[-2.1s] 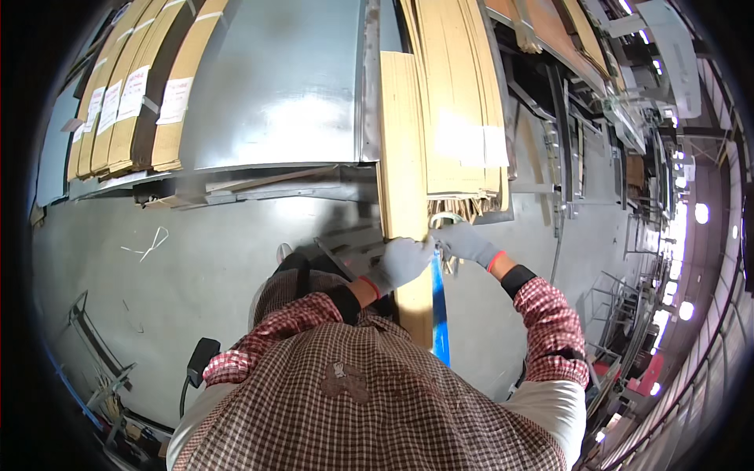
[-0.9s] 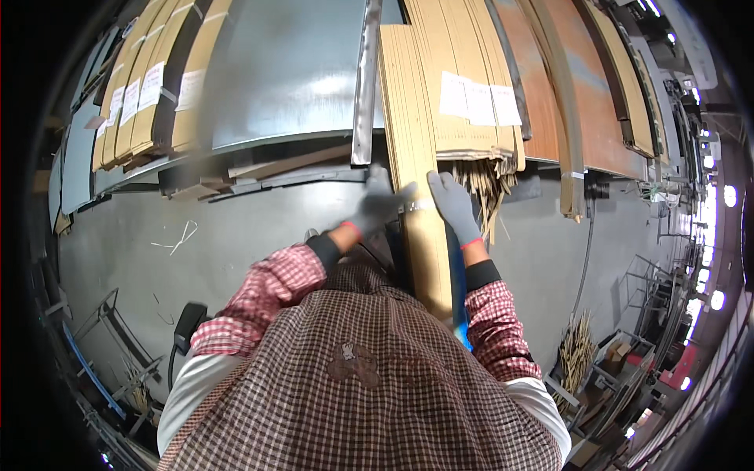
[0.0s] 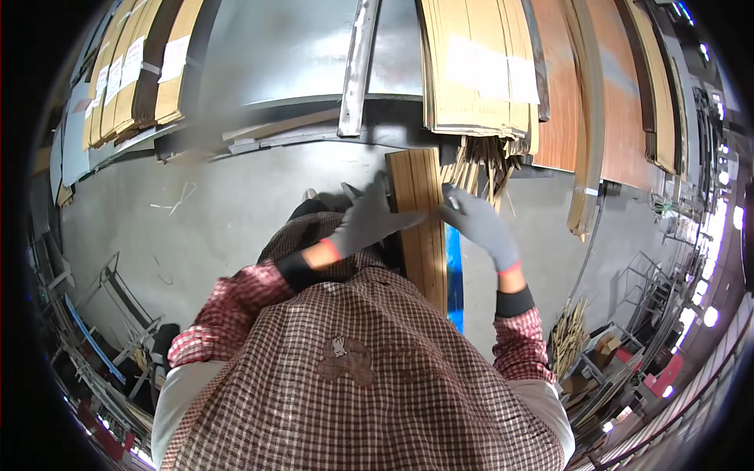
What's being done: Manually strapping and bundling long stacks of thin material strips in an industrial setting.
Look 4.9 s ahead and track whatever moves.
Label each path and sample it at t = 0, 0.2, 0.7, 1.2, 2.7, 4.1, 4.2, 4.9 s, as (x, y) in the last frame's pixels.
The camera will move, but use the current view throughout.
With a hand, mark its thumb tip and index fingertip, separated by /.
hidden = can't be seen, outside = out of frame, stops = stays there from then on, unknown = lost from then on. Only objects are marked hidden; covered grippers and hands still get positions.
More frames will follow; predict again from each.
bundle of tan strips: (424, 241) (422, 220) (422, 220) (411, 237) (441, 265) (331, 307) (317, 328) (341, 369)
roll of clear tape: (451, 197) (404, 227) (460, 179) (392, 174) (492, 217) (368, 319) (354, 337) hidden
left hand: (411, 212)/(390, 169) (387, 257)/(383, 183) (381, 192)/(382, 171) (385, 192)/(394, 186) (445, 183)/(451, 168) (357, 284)/(367, 281) (332, 317)/(346, 304) (343, 384)/(327, 379)
right hand: (443, 209)/(445, 197) (413, 253)/(390, 227) (457, 179)/(450, 173) (397, 202)/(434, 165) (506, 210)/(500, 203) (310, 313)/(366, 302) (294, 334)/(348, 316) (324, 440)/(381, 418)

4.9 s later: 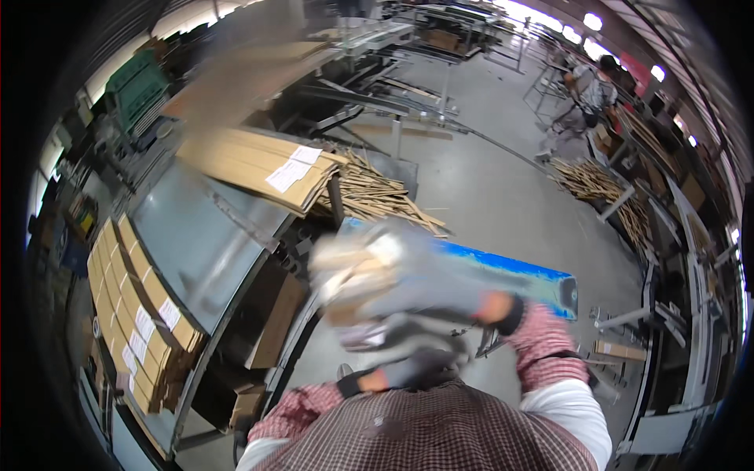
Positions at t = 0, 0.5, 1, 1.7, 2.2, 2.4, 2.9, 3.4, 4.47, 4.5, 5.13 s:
bundle of tan strips: (351, 288) (351, 299) (185, 267) (144, 285) stops
bundle of tan strips: (242, 171) (242, 171) (242, 171) (242, 171) (242, 171) (242, 171) (259, 174) (261, 181) (284, 192) (284, 192) (277, 177)
roll of clear tape: hidden hidden hidden hidden hidden hidden (307, 148) (305, 162) (350, 202) (351, 202) (337, 184)
left hand: (454, 362)/(446, 379) (412, 320)/(425, 326) (157, 268)/(165, 254) (208, 294)/(206, 295) (280, 258)/(269, 255) (276, 236)/(261, 230) (298, 202)/(306, 204) (304, 208)/(309, 209) (362, 226)/(358, 241) (363, 228)/(358, 242) (332, 221)/(309, 221)
right hand: (373, 312)/(357, 245) (633, 271)/(636, 265) (290, 331)/(294, 332) (244, 315)/(237, 311) (368, 225)/(376, 227) (369, 218)/(375, 220) (308, 163)/(301, 161) (309, 176)/(303, 176) (349, 222)/(345, 218) (349, 221)/(345, 217) (344, 200)/(329, 200)

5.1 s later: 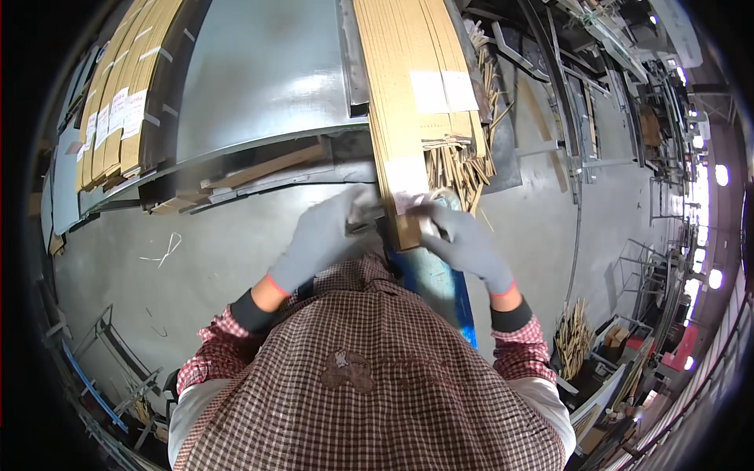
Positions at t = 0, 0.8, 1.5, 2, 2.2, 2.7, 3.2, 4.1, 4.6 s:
bundle of tan strips: (392, 100) (392, 100) (388, 95) (378, 69) (372, 52) (386, 94) (399, 128) (407, 146) (414, 171)
roll of clear tape: (441, 206) (446, 207) (449, 208) (507, 187) (495, 198) (453, 237) hidden hidden hidden
left hand: (383, 241)/(366, 194) (397, 215)/(401, 209) (433, 208)/(430, 201) (431, 199)/(427, 197) (406, 179)/(408, 183) (332, 125)/(328, 116) (421, 205)/(400, 178) (398, 117)/(369, 93) (418, 195)/(400, 181)
right hand: (423, 234)/(410, 212) (422, 186)/(426, 177) (462, 204)/(469, 189) (469, 194)/(467, 189) (461, 193)/(467, 188) (406, 251)/(433, 224) (427, 220)/(435, 207) (422, 221)/(433, 217) (422, 205)/(431, 207)

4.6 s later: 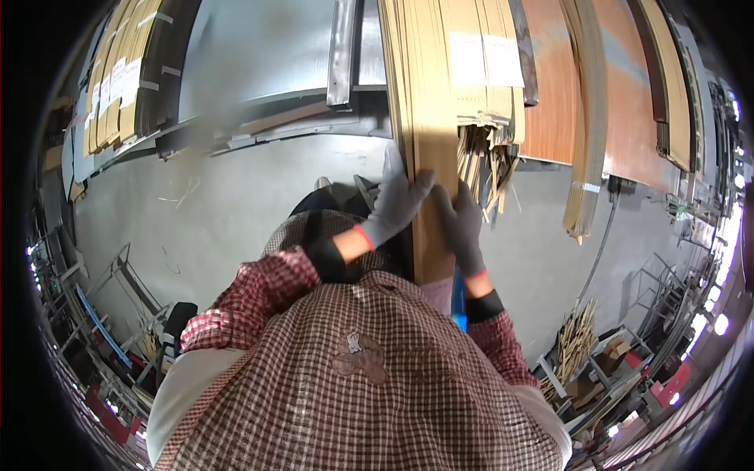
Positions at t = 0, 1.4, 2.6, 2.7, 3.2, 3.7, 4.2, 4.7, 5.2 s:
bundle of tan strips: (429, 153) (430, 169) (435, 170) (435, 170) (434, 141) (437, 144) (439, 143) (429, 172) (424, 182)
roll of clear tape: hidden (480, 227) hidden hidden (488, 182) (490, 173) hidden hidden hidden
left hand: (434, 179)/(417, 157) (435, 197)/(405, 164) (429, 191)/(432, 186) (413, 188)/(414, 181) (465, 190)/(469, 177) (465, 189)/(467, 169) (467, 206)/(461, 199) (428, 190)/(417, 171) (421, 201)/(407, 165)
right hand: (437, 190)/(449, 192) (442, 230)/(458, 218) (466, 166)/(471, 155) (455, 172)/(490, 159) (419, 192)/(446, 174) (477, 183)/(478, 176) (507, 175)/(512, 172) (464, 193)/(463, 190) (476, 190)/(462, 174)

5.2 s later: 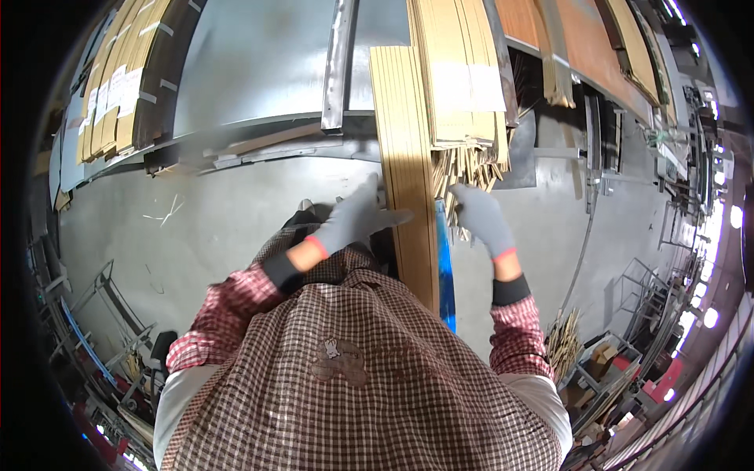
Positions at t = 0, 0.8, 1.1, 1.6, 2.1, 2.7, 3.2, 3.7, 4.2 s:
bundle of tan strips: (411, 200) (423, 206) (411, 193) (422, 188) (420, 187) (428, 188) (416, 238) (422, 260) (410, 281)
roll of clear tape: hidden hidden hidden (464, 203) (461, 184) (502, 204) (444, 213) (446, 193) (443, 191)
left hand: (408, 218)/(395, 185) (397, 205)/(400, 200) (386, 209)/(394, 205) (444, 209)/(441, 197) (447, 209)/(447, 208) (451, 220)/(443, 218) (414, 234)/(402, 214) (416, 224)/(408, 207) (401, 236)/(394, 225)
right hand: (458, 207)/(445, 193) (422, 187)/(419, 178) (396, 213)/(430, 181) (438, 210)/(446, 193) (452, 196)/(456, 186) (475, 196)/(478, 196) (442, 230)/(447, 231) (432, 201)/(433, 201) (428, 206)/(427, 208)

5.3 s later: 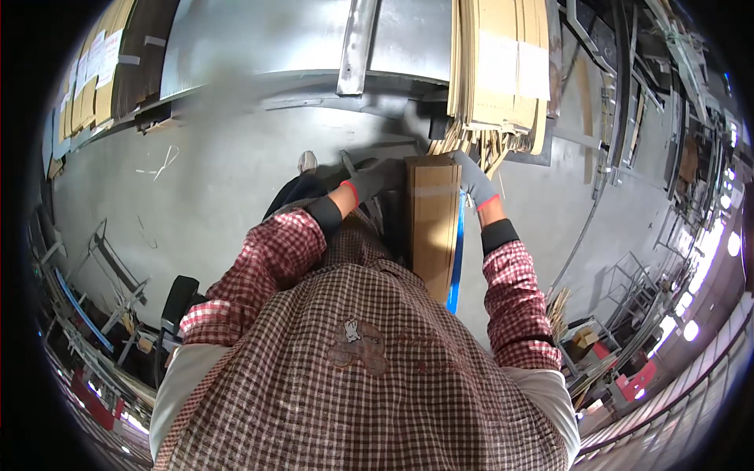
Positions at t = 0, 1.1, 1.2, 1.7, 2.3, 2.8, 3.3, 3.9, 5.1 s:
bundle of tan strips: (434, 230) (437, 244) (437, 243) (441, 249) (407, 242) outside outside outside outside
roll of clear tape: hidden hidden hidden (540, 187) (458, 220) (352, 29) outside (576, 103) (526, 81)
left hand: (402, 180)/(408, 178) (459, 203)/(458, 189) (463, 198)/(464, 187) (465, 202)/(463, 196) (391, 142)/(399, 121) (216, 114)/(228, 94) (214, 141)/(218, 126) (396, 42)/(387, 13) (447, 84)/(452, 93)
right hand: (438, 173)/(439, 161) (476, 197)/(479, 183) (477, 191)/(472, 180) (497, 184)/(500, 179) (448, 237)/(455, 210) (289, 17)/(288, 21) outside (573, 86)/(567, 84) (501, 99)/(500, 82)

